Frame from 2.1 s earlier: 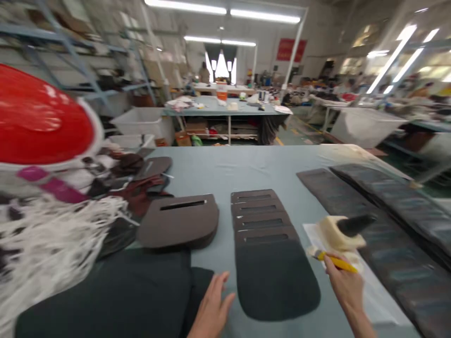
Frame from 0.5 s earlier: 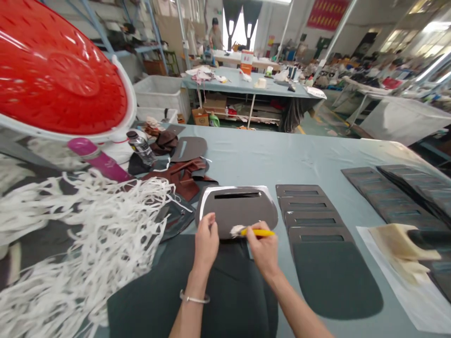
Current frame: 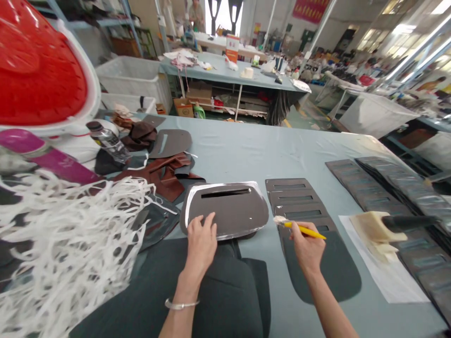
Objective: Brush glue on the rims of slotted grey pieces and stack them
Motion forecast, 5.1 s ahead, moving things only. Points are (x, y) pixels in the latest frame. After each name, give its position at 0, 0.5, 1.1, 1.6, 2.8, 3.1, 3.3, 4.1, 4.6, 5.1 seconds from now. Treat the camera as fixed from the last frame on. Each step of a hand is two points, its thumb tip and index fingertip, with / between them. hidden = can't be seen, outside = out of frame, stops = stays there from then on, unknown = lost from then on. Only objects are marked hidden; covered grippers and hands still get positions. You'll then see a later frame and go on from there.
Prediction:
yellow-handled glue brush: (300, 228) (266, 199) (245, 193) (214, 181) (293, 219) (304, 228) (295, 220) (367, 262) (377, 263) (366, 254)
slotted grey piece: (225, 210) (225, 210) (225, 210) (225, 210) (223, 211) (224, 211) (230, 211) (344, 298) (353, 284) (350, 276)
left hand: (215, 225)/(215, 214) (219, 228)/(221, 216) (216, 229)/(219, 216) (217, 229)/(219, 216) (268, 195)/(259, 197) (276, 202)/(262, 194) (263, 199)/(256, 201) (326, 285)/(308, 262) (323, 285)/(304, 282) (305, 275)/(297, 275)
right hand: (295, 223)/(295, 226) (259, 195)/(258, 197) (240, 193)/(239, 192) (216, 178)/(214, 179) (290, 217)/(284, 217) (301, 228)/(296, 223) (287, 221)/(281, 215) (359, 260)/(353, 255) (369, 264)/(366, 261) (360, 256)/(358, 253)

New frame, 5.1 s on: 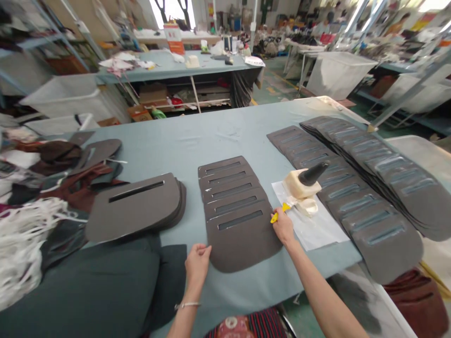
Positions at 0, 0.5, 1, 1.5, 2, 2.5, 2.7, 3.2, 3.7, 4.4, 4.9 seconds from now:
yellow-handled glue brush: (280, 212) (279, 212) (280, 211) (280, 214) (283, 209) (245, 229) (198, 256) (284, 229) (285, 227) (67, 218) (84, 185)
slotted grey piece: (243, 237) (243, 237) (243, 238) (244, 237) (243, 237) (200, 216) stops
dark green fabric piece: (85, 291) (85, 291) (85, 291) (85, 291) (85, 291) (79, 321) (123, 302) (249, 267) (248, 262) (145, 244) (145, 244)
left hand: (209, 247)/(205, 249) (210, 247)/(207, 247) (209, 248)/(207, 246) (209, 248)/(207, 246) (209, 248)/(207, 245) (134, 298)/(133, 303) (163, 285)/(166, 286) (222, 287)/(225, 266) (222, 275)/(227, 256) (118, 233)/(120, 219) (112, 233)/(116, 219)
right hand: (274, 216)/(274, 213) (273, 216)/(274, 213) (273, 216)/(274, 213) (272, 217)/(275, 214) (273, 217)/(275, 214) (230, 241)/(236, 238) (183, 276)/(191, 266) (277, 244)/(273, 238) (281, 239)/(277, 235) (62, 221)/(69, 219) (85, 182)/(91, 183)

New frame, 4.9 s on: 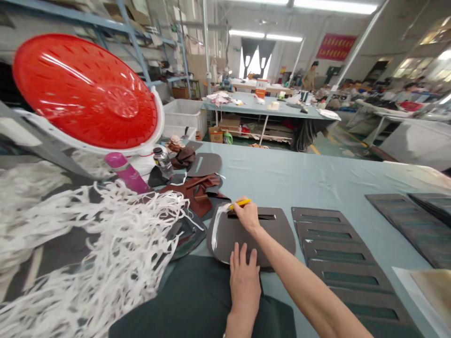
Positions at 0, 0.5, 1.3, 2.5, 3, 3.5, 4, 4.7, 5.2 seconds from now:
yellow-handled glue brush: (237, 204) (313, 241) (299, 249) (312, 230) (310, 239) (308, 249) (315, 242) (327, 251) (337, 258)
slotted grey piece: (252, 236) (252, 236) (252, 236) hidden hidden (262, 230) (256, 237) (249, 231) (304, 280)
left hand: (254, 266)/(257, 250) (259, 267)/(260, 251) (246, 254)/(244, 240) unknown
right hand: (241, 202)/(239, 203) (313, 237)/(311, 240) (292, 247)/(291, 244) (306, 228)/(301, 222) unknown

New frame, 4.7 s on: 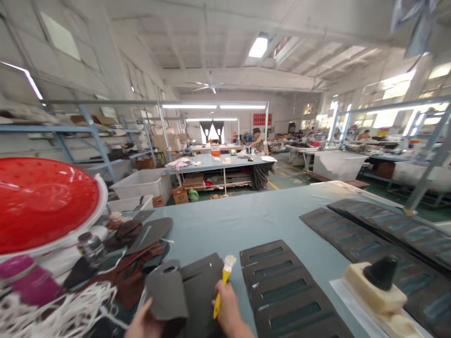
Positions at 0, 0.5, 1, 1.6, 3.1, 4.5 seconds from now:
yellow-handled glue brush: (231, 285) (236, 289) outside outside outside outside
slotted grey piece: (168, 296) (220, 334) outside outside outside outside

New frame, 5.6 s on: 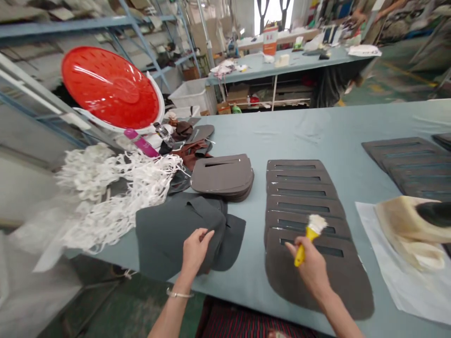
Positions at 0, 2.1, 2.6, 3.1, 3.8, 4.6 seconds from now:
yellow-handled glue brush: (308, 238) outside outside (321, 199) (181, 165) (248, 149)
dark green fabric piece: (182, 233) (310, 279) stops
right hand: (289, 245)/(295, 247) outside outside (310, 197)/(315, 197) (179, 164)/(181, 165) (249, 149)/(249, 153)

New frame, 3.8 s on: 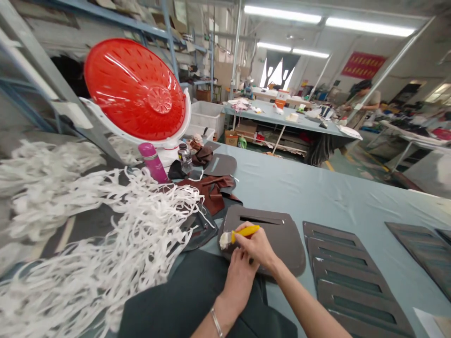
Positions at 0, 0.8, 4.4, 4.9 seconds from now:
yellow-handled glue brush: (239, 234) (318, 224) hidden (399, 315)
slotted grey piece: (264, 239) (264, 239) hidden (285, 243)
right hand: (238, 233)/(237, 232) (321, 226)/(317, 229) unknown

